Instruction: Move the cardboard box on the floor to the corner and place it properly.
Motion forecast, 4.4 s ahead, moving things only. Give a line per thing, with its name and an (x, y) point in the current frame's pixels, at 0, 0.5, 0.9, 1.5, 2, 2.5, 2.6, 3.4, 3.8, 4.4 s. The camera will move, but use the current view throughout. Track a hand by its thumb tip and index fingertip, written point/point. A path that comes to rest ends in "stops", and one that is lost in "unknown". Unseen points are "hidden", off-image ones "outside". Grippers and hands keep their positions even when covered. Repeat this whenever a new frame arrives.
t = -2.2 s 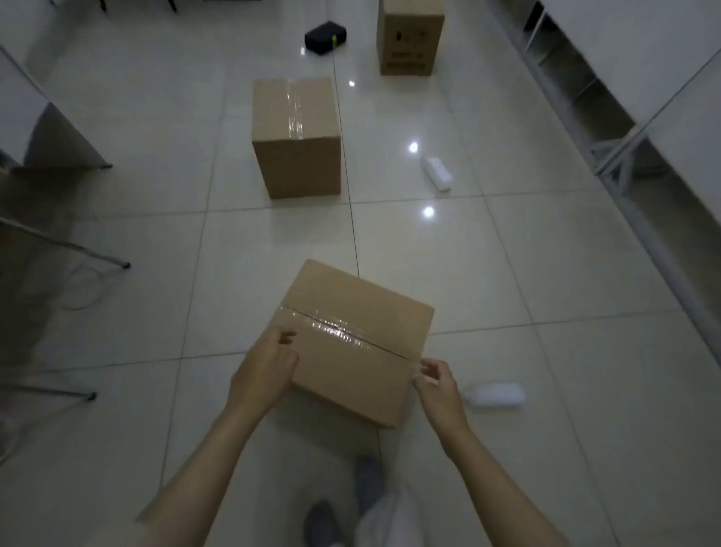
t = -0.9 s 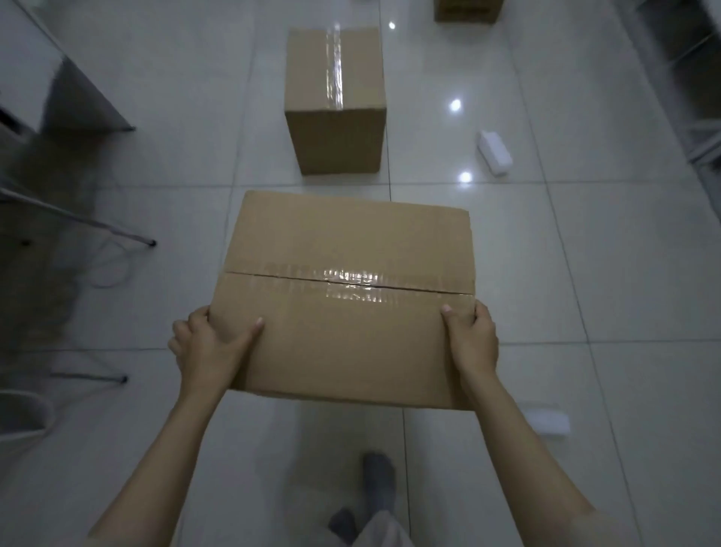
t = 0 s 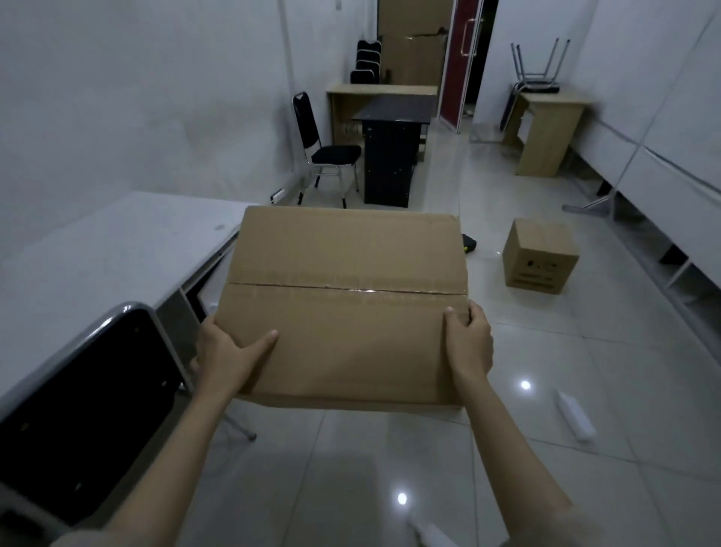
plain taped cardboard box: (347, 302) (327, 225) (337, 181) (322, 157) (287, 160) (244, 186) (237, 195) (233, 268) (243, 267) (243, 267)
left hand: (275, 327)/(218, 311) (277, 227)/(242, 215) (299, 182)/(272, 177) (293, 152)/(274, 152) (263, 155)/(249, 159) (233, 180)/(220, 188) (229, 189)/(214, 198) (231, 260)/(222, 269) (226, 239)/(219, 244) (215, 151)/(212, 148)
right hand: (452, 306)/(463, 296) (398, 219)/(406, 216) (392, 164)/(390, 165) (360, 135)/(359, 136) (318, 131)/(318, 133) (265, 151)/(263, 153) (259, 160)/(256, 162) (254, 233)/(246, 235) (246, 221)/(242, 225) (229, 147)/(224, 149)

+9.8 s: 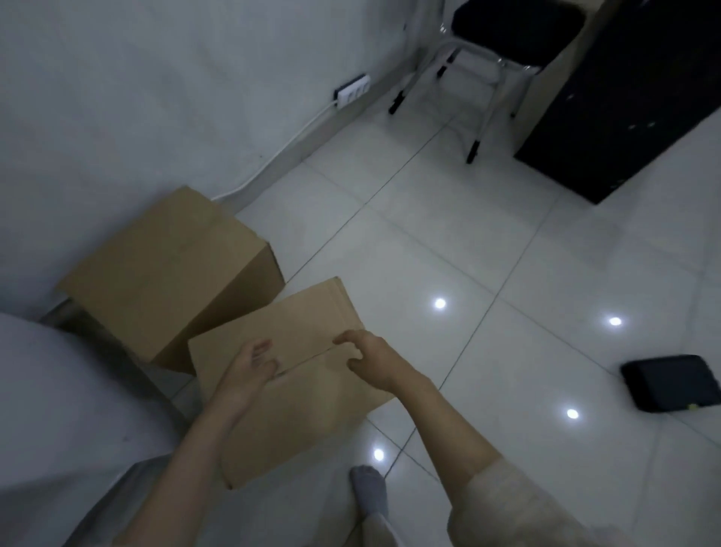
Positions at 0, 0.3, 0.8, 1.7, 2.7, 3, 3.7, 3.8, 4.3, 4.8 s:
left hand: (274, 360)/(268, 342) (362, 340)/(371, 298) unknown
right hand: (354, 360)/(336, 338) (446, 353)/(418, 309) unknown

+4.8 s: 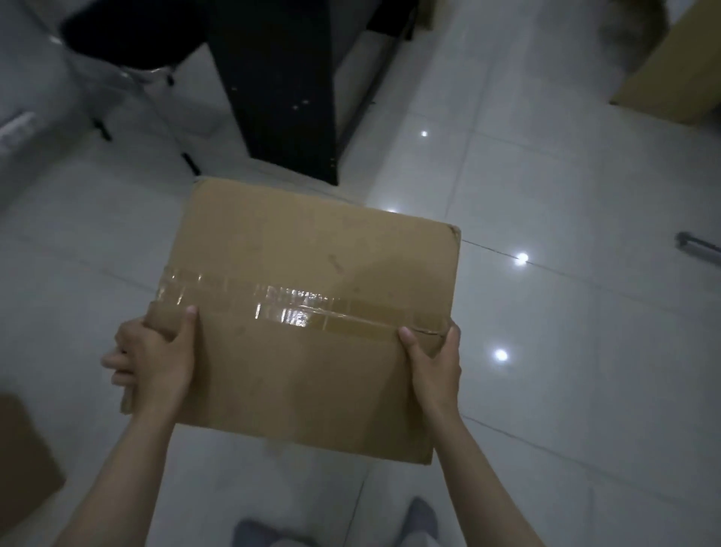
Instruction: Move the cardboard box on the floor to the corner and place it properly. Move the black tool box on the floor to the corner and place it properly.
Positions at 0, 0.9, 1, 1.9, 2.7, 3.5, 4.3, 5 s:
printed cardboard box with brown tape: (302, 316) outside outside outside outside outside stops
left hand: (190, 307)/(146, 323) outside outside outside outside outside (145, 286)/(165, 280) (329, 356)/(335, 347)
right hand: (405, 325)/(437, 309) outside outside outside outside outside (228, 335)/(231, 326) (367, 408)/(374, 410)

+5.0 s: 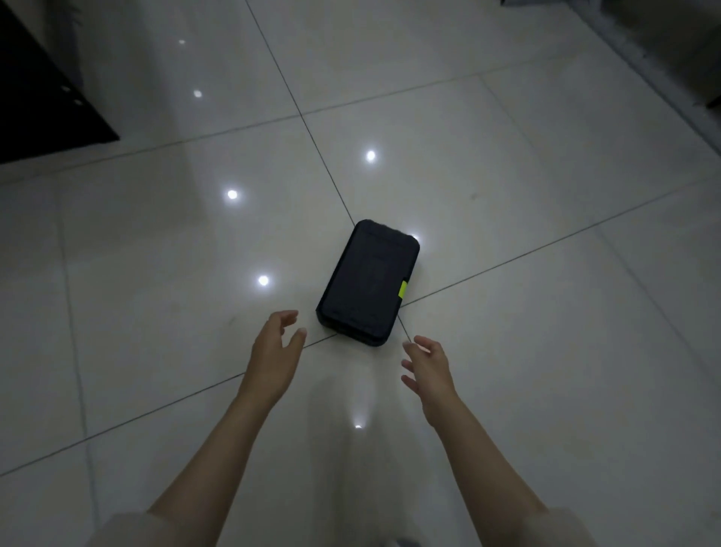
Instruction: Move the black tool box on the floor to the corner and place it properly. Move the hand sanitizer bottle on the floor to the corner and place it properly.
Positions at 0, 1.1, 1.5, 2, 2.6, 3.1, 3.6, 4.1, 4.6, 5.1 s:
black tool box with green latch: (368, 282) (270, 333) outside outside outside outside outside outside stops
left hand: (301, 328)/(298, 311) (228, 361)/(213, 364) outside outside outside outside outside outside (264, 414)/(277, 413) outside
right hand: (406, 345)/(411, 340) (282, 351)/(293, 343) outside/(31, 505) outside outside outside outside outside (312, 415)/(297, 408) outside

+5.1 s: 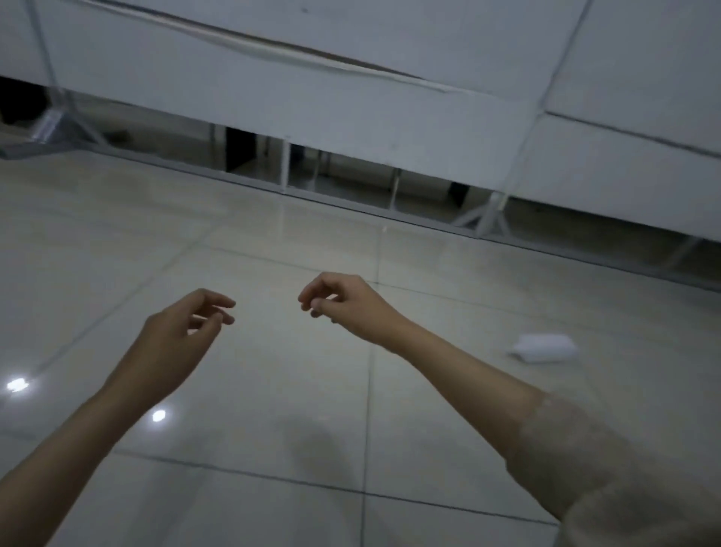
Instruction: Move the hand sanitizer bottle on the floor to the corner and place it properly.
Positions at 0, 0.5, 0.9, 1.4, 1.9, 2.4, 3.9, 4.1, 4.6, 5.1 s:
white hand sanitizer pump bottle: (545, 348) (545, 348) (545, 348) (547, 349) (559, 377) (639, 371) hidden hidden hidden hidden
left hand: (228, 318)/(247, 310) (463, 301)/(476, 299) (514, 321)/(517, 319) (474, 350)/(481, 347) (533, 377)/(531, 357) (655, 401)/(628, 357) unknown
right hand: (329, 312)/(314, 310) (568, 371)/(555, 364) (571, 371)/(563, 349) (541, 361)/(527, 330) (565, 390)/(563, 357) (649, 368)/(653, 353) unknown

